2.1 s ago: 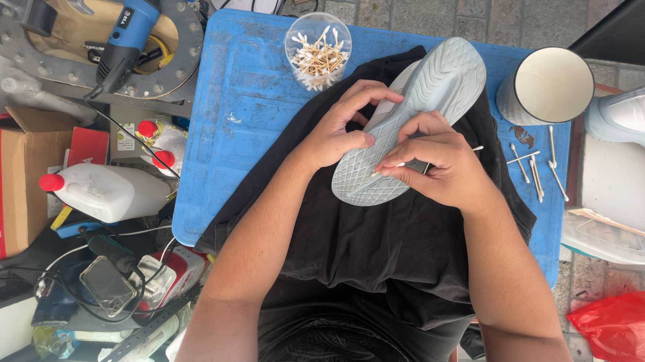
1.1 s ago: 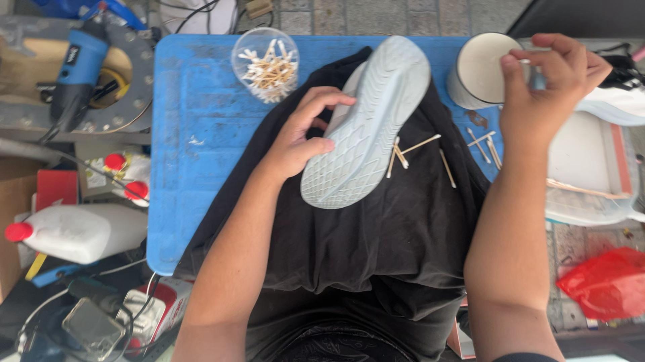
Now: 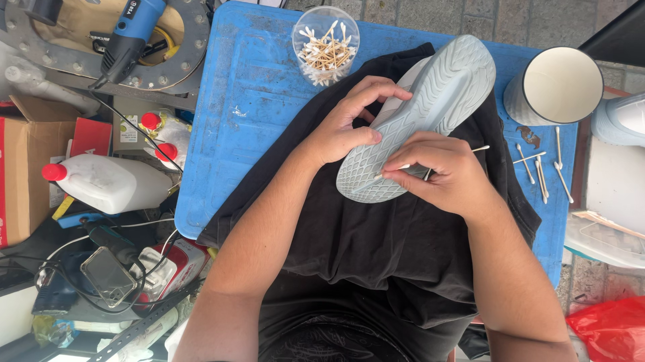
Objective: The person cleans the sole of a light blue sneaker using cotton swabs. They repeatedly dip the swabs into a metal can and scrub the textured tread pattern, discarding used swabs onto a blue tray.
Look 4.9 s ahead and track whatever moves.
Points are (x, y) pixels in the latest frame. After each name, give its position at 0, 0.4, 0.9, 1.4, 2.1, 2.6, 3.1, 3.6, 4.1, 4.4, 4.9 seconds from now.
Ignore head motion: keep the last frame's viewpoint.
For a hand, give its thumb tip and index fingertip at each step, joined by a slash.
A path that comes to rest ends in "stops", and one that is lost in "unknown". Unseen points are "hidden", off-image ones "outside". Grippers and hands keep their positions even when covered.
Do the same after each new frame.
wooden cotton swab: (397, 170) (397, 170) (404, 166) (399, 167) (413, 150) (430, 132) (425, 135) (423, 140) (411, 154) (413, 150) (416, 142)
left hand: (375, 144)/(406, 98) (377, 145)/(407, 98) (376, 145)/(406, 99) (376, 145)/(407, 99) (375, 146)/(407, 99) (389, 149)/(413, 105) stops
right hand: (388, 175)/(391, 167) (388, 175)/(390, 166) (395, 172)/(397, 165) (393, 173)/(397, 166) (404, 153)/(411, 147) (418, 134)/(429, 127) (411, 137)/(422, 131) (410, 141)/(421, 136) (401, 158)/(406, 149) (402, 155)/(409, 147) (401, 146)/(410, 139)

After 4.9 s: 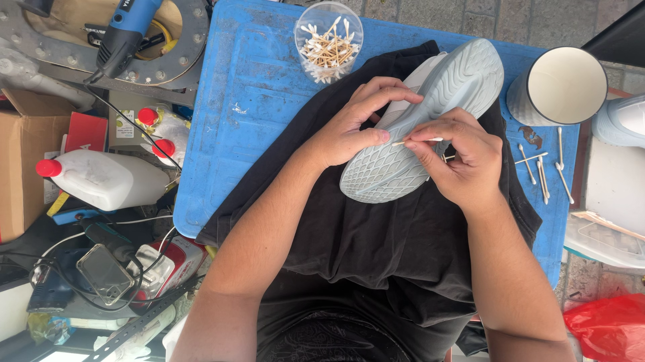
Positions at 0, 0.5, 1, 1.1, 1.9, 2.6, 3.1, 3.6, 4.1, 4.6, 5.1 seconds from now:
light blue-soled sneaker: (422, 119) (422, 118) (421, 118) (422, 118) (419, 118) (421, 120) (437, 125) (450, 94) (442, 91) stops
wooden cotton swab: (418, 141) (402, 162) (405, 155) (403, 159) (393, 169) (425, 144) (598, 93) (610, 90) (455, 174) (414, 171) (408, 174)
left hand: (385, 146)/(414, 102) (381, 145)/(415, 100) (381, 144)/(413, 99) (379, 144)/(413, 100) (377, 142)/(411, 100) (381, 140)/(409, 100) (401, 159)/(420, 96) (415, 130)/(421, 78) (408, 122)/(414, 76) (400, 117)/(406, 75) (398, 103)/(409, 68)
right hand: (403, 144)/(413, 138) (394, 166)/(398, 157) (393, 161)/(397, 152) (391, 166)/(395, 155) (387, 176)/(389, 163) (423, 140)/(427, 141) (571, 101)/(585, 97) (582, 88)/(590, 91) (457, 177)/(463, 172) (414, 179)/(419, 178) (405, 177)/(408, 184)

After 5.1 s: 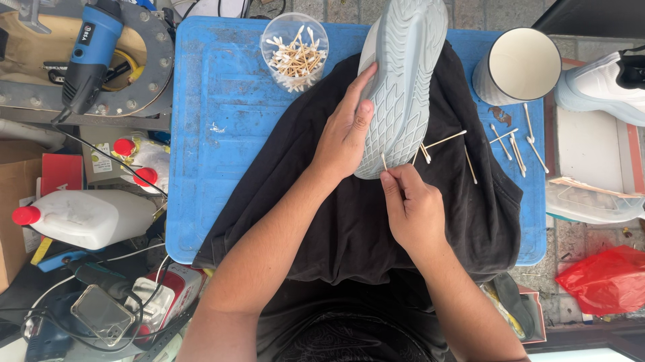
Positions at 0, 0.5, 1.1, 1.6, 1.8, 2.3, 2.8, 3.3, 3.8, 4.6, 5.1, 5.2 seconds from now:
wooden cotton swab: (386, 170) (383, 145) (383, 143) (380, 161) (380, 164) (383, 137) (384, 103) (384, 171) (521, 164) hidden hidden hidden
wooden cotton swab: (445, 140) (445, 140) (445, 140) (445, 140) (445, 140) (445, 140) (445, 140) (445, 140) (445, 140) (553, 110) (512, 113) (505, 113)
left hand: (364, 104)/(371, 67) (369, 103)/(374, 66) (373, 104)/(378, 67) (372, 104)/(374, 67) (373, 105)/(375, 68) (372, 101)/(377, 68) (369, 101)/(379, 67) (370, 101)/(379, 69) (391, 117)/(381, 81) (375, 114)/(378, 80) (371, 114)/(374, 83) (372, 113)/(373, 83)
right hand: (384, 174)/(387, 180) (381, 147)/(386, 158) (383, 145)/(388, 156) (378, 164)/(383, 177) (378, 166)/(383, 178) (382, 140)/(389, 152) (384, 107)/(390, 120) (383, 173)/(388, 182) (516, 164)/(525, 160) (536, 113)/(548, 100) (523, 73)/(526, 70) (519, 75)/(524, 73)

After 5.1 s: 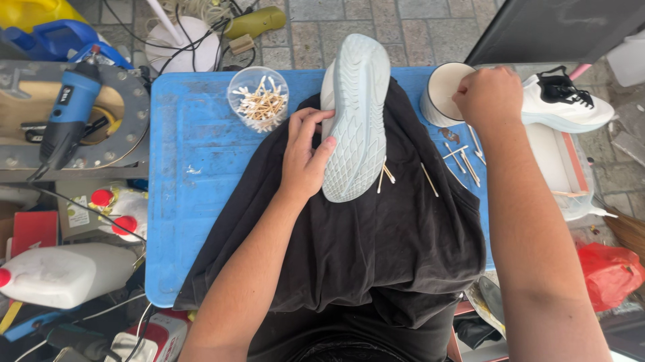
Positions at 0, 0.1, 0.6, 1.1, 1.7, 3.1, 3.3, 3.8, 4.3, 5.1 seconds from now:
wooden cotton swab: (447, 128) (441, 129) (410, 136) (345, 200) (339, 187) (336, 165) (336, 147) (334, 150) (335, 164) (458, 81)
right hand: (461, 97)/(463, 94) (459, 99)/(462, 97) (420, 148)/(426, 149) (351, 201)/(357, 202) (345, 191)/(350, 192) (343, 170)/(345, 165) (342, 154)/(345, 154) (342, 156)/(348, 156) (341, 168)/(348, 167) (451, 79)/(453, 77)

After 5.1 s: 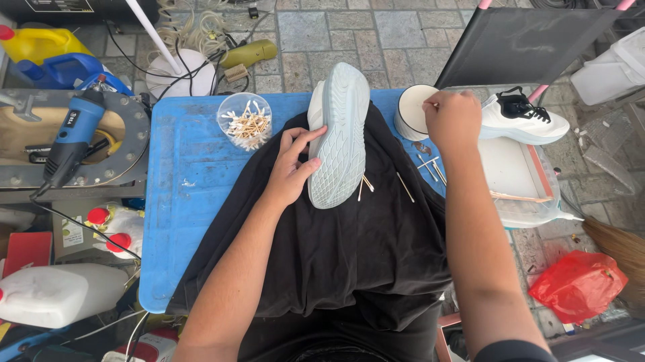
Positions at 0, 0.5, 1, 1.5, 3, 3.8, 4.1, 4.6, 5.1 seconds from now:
wooden cotton swab: (432, 104) (388, 131) (334, 164) (346, 154) (339, 157) (336, 162) (344, 153) (341, 158) (341, 175)
left hand: (320, 162)/(324, 131) (317, 161)/(323, 128) (313, 161)/(319, 130) (323, 169)/(325, 130) (323, 166)/(325, 130) (319, 149)/(324, 129) (330, 177)/(324, 129) (327, 196)/(324, 127) (326, 196)/(324, 128)
right hand: (428, 103)/(430, 101) (421, 98)/(428, 100) (332, 166)/(333, 164) (344, 154)/(344, 151) (339, 161)/(336, 158) (333, 167)/(331, 163) (340, 154)/(339, 152) (338, 161)/(337, 158) (343, 183)/(337, 178)

